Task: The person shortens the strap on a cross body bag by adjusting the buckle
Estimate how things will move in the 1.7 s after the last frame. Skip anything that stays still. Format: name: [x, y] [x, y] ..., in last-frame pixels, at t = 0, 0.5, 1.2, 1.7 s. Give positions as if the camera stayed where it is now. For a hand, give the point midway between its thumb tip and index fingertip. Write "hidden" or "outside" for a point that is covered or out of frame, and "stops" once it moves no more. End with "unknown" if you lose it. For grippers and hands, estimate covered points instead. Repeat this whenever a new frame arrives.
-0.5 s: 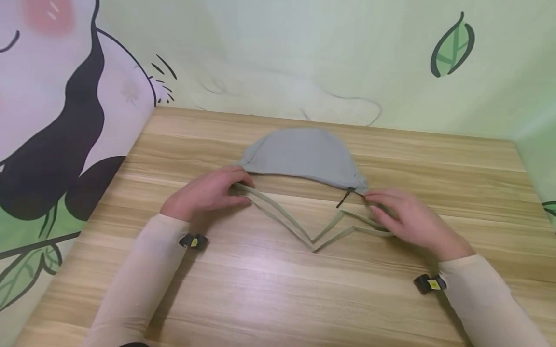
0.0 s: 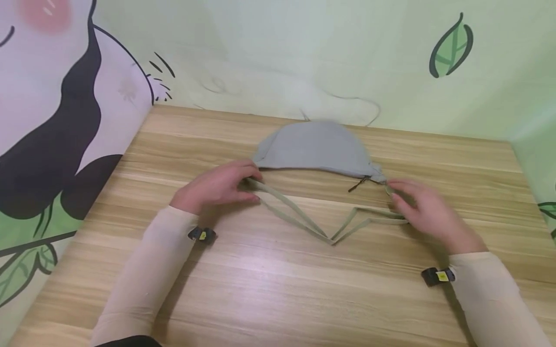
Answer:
right hand: [377, 190] [387, 187] [369, 199] [352, 209]

